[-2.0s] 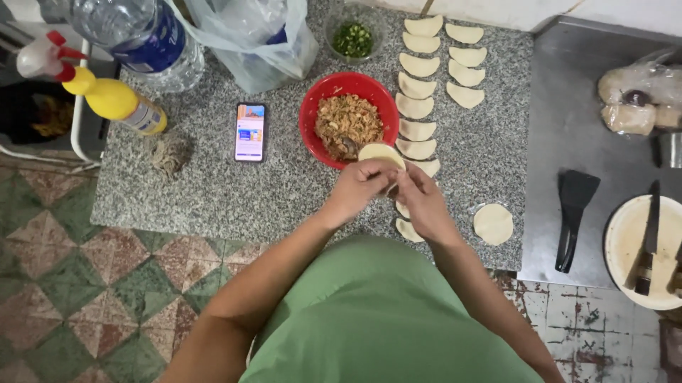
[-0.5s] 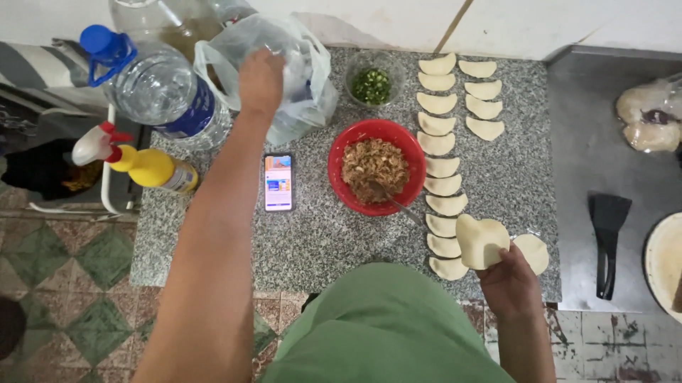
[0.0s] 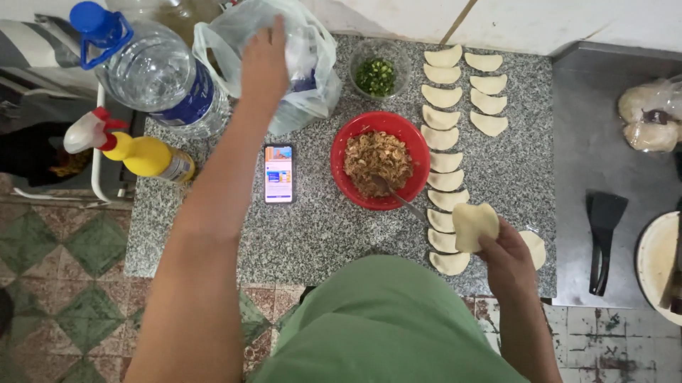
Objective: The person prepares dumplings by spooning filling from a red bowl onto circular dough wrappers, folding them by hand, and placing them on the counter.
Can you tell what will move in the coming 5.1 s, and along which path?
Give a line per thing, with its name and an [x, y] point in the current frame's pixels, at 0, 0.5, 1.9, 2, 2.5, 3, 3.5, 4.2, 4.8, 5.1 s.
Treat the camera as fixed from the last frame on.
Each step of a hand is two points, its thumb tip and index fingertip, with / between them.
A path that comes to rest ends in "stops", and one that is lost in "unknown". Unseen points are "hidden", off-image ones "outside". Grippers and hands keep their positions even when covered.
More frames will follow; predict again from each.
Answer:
round dough wrapper: [474, 226] [370, 198] [341, 209] [341, 209] [342, 211] [340, 211] [341, 210] [331, 213] stops
metal spoon: [399, 197] hidden [394, 187] [387, 190] [387, 163] [398, 172] [401, 182] [376, 172] [373, 191] [368, 196]
left hand: [271, 66]/[278, 16] [368, 177]/[388, 177] [323, 191]/[346, 190] [322, 192]/[345, 189] [322, 193]/[347, 189] [323, 192]/[347, 187] [324, 194]/[345, 187] [310, 200]/[333, 197] [304, 197]/[326, 193] [313, 202]/[331, 197]
right hand: [480, 236]/[483, 214] [390, 193]/[384, 166] [406, 202]/[400, 201] [392, 201]/[390, 200] [402, 173]/[402, 185] [407, 190]/[407, 177] [407, 190]/[405, 188] [390, 180]/[379, 178] [385, 206]/[379, 202] [379, 207]/[371, 199]

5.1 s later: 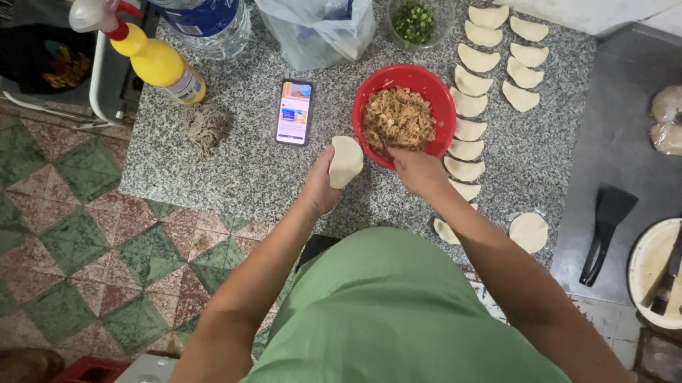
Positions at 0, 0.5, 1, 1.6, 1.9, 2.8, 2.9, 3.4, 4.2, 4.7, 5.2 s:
round dough wrapper: [345, 161] [337, 153] [341, 149] [344, 152] [347, 152] [391, 114] [393, 114] [391, 112] [391, 119] [393, 119] [386, 113]
metal spoon: [385, 150] [405, 153] [397, 139] [399, 147] [395, 159] [401, 113] [400, 113] [403, 126] [398, 136] [414, 126] [413, 114]
left hand: [330, 143]/[348, 143] [319, 136]/[336, 135] [322, 133]/[338, 131] [326, 135]/[345, 135] [328, 134]/[345, 133] [371, 92]/[398, 89] [372, 91]/[398, 88] [367, 91]/[395, 82] [364, 99]/[394, 93] [367, 97]/[398, 95] [357, 94]/[386, 84]
right hand: [397, 161]/[388, 154] [416, 157]/[408, 145] [411, 154]/[401, 145] [416, 164]/[406, 163] [410, 160]/[400, 154] [407, 150]/[406, 125] [411, 152]/[410, 126] [415, 168]/[413, 141] [417, 171]/[411, 145] [418, 155]/[417, 129] [424, 153]/[422, 124]

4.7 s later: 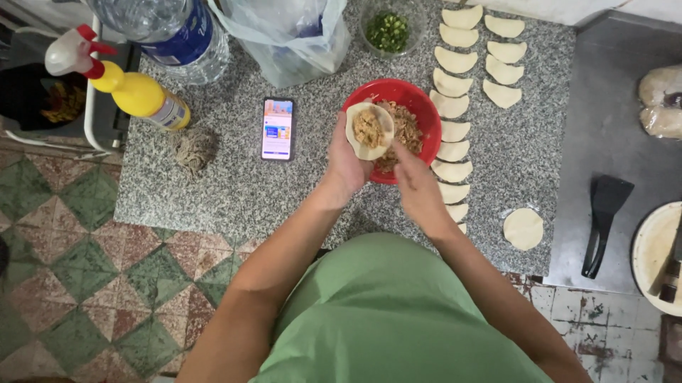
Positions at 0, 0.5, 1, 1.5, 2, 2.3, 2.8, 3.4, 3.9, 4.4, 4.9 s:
round dough wrapper: [369, 131] [361, 125] [361, 125] [327, 152] [385, 171] [434, 182] [500, 205] [556, 223] [552, 240] [550, 252] [549, 260]
metal spoon: [390, 135] [387, 124] [365, 142] [401, 154] [387, 157] [379, 159] stops
left hand: [340, 112]/[371, 106] [330, 109]/[358, 97] [334, 107]/[359, 96] [300, 135]/[326, 123] [364, 140]/[397, 138] [428, 151]/[439, 157] [501, 196]/[513, 183] [568, 239]/[576, 215] [564, 241]/[582, 231] [555, 254]/[568, 245] [564, 260]/[565, 253]
right hand: [393, 165]/[390, 139] [397, 163]/[393, 135] [384, 177]/[375, 147] [406, 178]/[412, 161] [411, 164]/[406, 165] [456, 181]/[453, 185] [500, 208]/[503, 206] [533, 220]/[533, 215] [553, 238]/[547, 237] [555, 247]/[552, 244] [557, 252]/[549, 252]

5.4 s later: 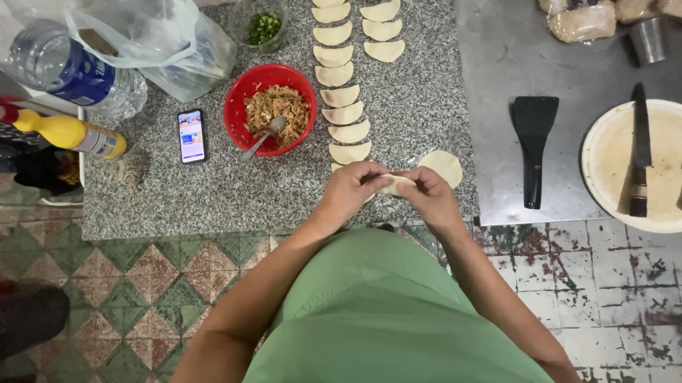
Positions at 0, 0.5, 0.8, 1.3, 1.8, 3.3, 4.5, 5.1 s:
round dough wrapper: [395, 184] [390, 183] [391, 186] [388, 189] [384, 197] [383, 156] [385, 68] [387, 72]
clear plastic separator film: hidden hidden hidden hidden hidden hidden [406, 158] [431, 160]
left hand: [390, 184]/[389, 174] [387, 182]/[388, 174] [385, 182]/[388, 179] [384, 185]/[384, 183] [380, 186]/[382, 183] [363, 158]/[361, 149] [280, 191]/[284, 183] [295, 187]/[301, 181]
right hand: [392, 184]/[397, 181] [394, 181]/[391, 179] [393, 184]/[388, 186] [386, 189]/[387, 184] [386, 188]/[383, 193] [380, 152]/[386, 140] [363, 88]/[361, 65] [435, 158]/[442, 135]

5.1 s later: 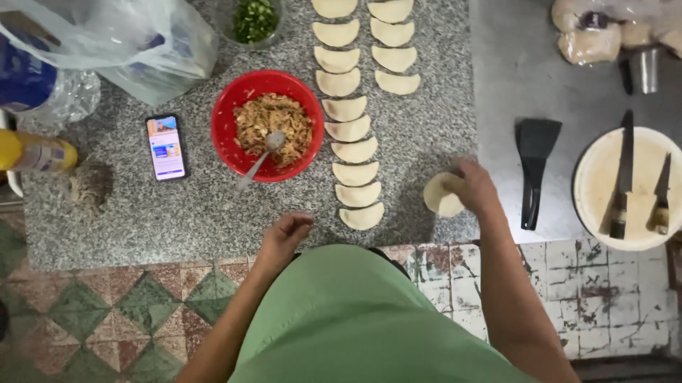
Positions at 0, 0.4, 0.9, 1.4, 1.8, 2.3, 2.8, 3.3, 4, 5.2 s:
round dough wrapper: [443, 195] [437, 196] [437, 232] [415, 221] [383, 186] [358, 170] [397, 174] [403, 194] [216, 179] [205, 194]
metal spoon: [262, 157] [262, 157] [262, 157] [262, 157] [262, 157] [262, 157] [262, 157] [262, 157] hidden [288, 140]
clear plastic separator film: [445, 189] [442, 194] [436, 217] [429, 226] [386, 197] [320, 169] outside [108, 0] hidden hidden
left hand: [308, 226]/[312, 217] [361, 227]/[365, 220] [432, 234]/[430, 197] [421, 213]/[422, 215] [392, 206]/[390, 201] [296, 176]/[298, 177] [4, 79]/outside [118, 33]/[128, 13] [186, 144]/[220, 136] [167, 182]/[206, 167]
right hand: [445, 182]/[453, 158] [449, 194]/[452, 184] [435, 230]/[429, 196] [431, 210]/[447, 168] [396, 193]/[396, 194] [378, 181]/[371, 165] [392, 202]/[402, 157] [389, 231]/[408, 179] [243, 183]/[215, 141] [282, 168]/[282, 149]

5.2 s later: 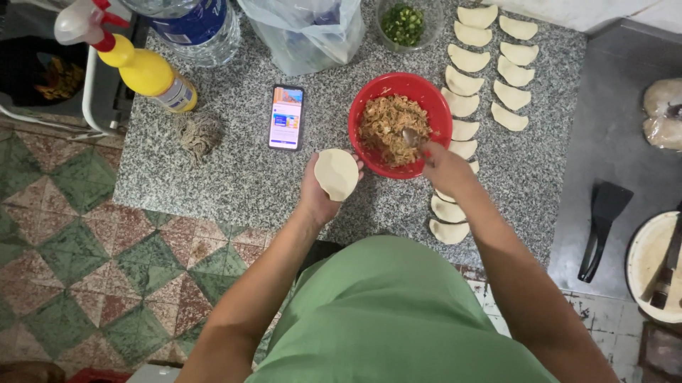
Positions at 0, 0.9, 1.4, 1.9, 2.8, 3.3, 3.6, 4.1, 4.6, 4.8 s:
round dough wrapper: [336, 173] [348, 173] [347, 173] [348, 172] [338, 167] [373, 130] [384, 127] stops
metal spoon: [417, 144] [402, 147] [406, 142] [402, 130] [419, 143] [415, 143] [400, 123] [390, 139] [405, 128] [401, 127]
left hand: [314, 153]/[348, 149] [330, 150]/[362, 145] [329, 149]/[359, 145] [329, 150]/[360, 145] [318, 146]/[351, 137] [358, 98]/[386, 92] [366, 104]/[393, 97] [351, 99]/[383, 90] [365, 99]/[395, 96] [357, 99]/[392, 93]
right hand: [420, 169]/[418, 151] [411, 166]/[402, 159] [418, 157]/[411, 156] [413, 147]/[408, 142] [426, 146]/[421, 136] [432, 151]/[422, 138] [412, 159]/[405, 137] [406, 179]/[399, 151] [414, 159]/[408, 134] [415, 164]/[407, 138]

